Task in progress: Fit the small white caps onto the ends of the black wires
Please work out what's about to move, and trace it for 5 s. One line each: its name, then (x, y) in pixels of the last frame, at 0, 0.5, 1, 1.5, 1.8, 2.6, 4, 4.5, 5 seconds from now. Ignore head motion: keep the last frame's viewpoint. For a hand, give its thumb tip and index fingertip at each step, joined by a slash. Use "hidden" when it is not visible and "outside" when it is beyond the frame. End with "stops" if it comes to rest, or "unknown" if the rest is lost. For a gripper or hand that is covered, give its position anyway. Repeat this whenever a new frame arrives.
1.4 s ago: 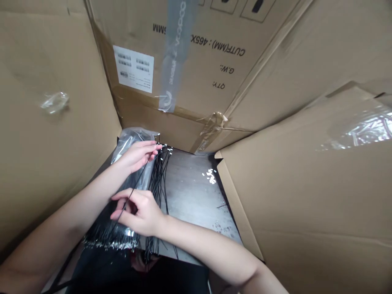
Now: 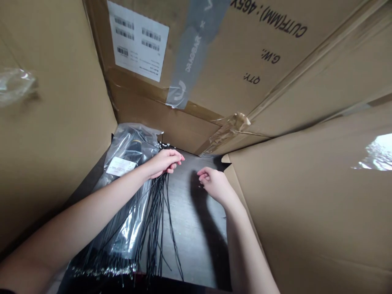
thin black wire: (130, 204) (136, 202) (143, 197) (144, 195) (143, 195) (145, 194) (147, 191) (146, 191) (150, 193)
small white cap: (199, 176) (186, 156) stops
right hand: (202, 179)/(197, 176) (185, 154)/(185, 152) (186, 155)/(185, 152) (185, 153)/(185, 154) (184, 153)/(183, 154) (186, 151)/(186, 152) (186, 154)/(183, 152) stops

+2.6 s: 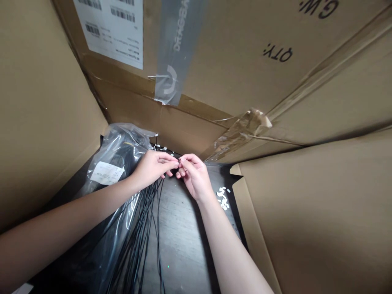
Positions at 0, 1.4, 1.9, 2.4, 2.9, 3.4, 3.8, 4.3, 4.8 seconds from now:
left hand: (178, 163)/(178, 164) (178, 165)/(177, 168) (178, 166)/(177, 168) (178, 165)/(176, 170) (179, 167)/(177, 172) (179, 167)/(177, 172) (181, 165)/(179, 170) (178, 161)/(177, 164) (177, 161)/(177, 163)

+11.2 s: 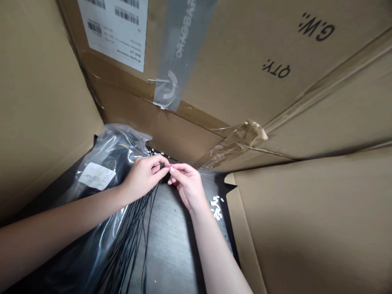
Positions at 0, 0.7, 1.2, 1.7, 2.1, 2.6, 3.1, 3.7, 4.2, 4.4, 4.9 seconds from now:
left hand: (167, 167)/(167, 170) (168, 169)/(170, 170) (169, 165)/(170, 172) (169, 165)/(169, 169) (168, 164)/(168, 168) (163, 159)/(163, 164) (167, 164)/(167, 169) stops
right hand: (170, 169)/(172, 167) (174, 166)/(174, 166) (176, 166)/(177, 167) (175, 169)/(175, 166) (179, 164)/(176, 167) (178, 171)/(173, 172) (172, 167)/(173, 163) (178, 167)/(175, 165) (172, 168)/(173, 168) stops

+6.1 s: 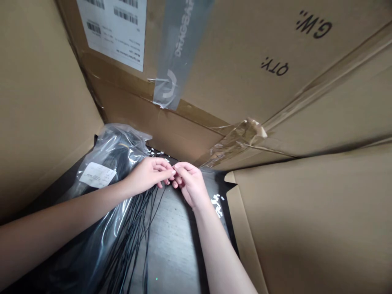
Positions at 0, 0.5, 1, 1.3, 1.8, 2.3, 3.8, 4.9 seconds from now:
left hand: (176, 175)/(174, 175) (175, 171)/(176, 169) (173, 170)/(171, 170) (171, 172)/(171, 170) (171, 171)/(170, 171) (171, 170)/(171, 171) (170, 172)/(171, 173) (169, 172)/(169, 173)

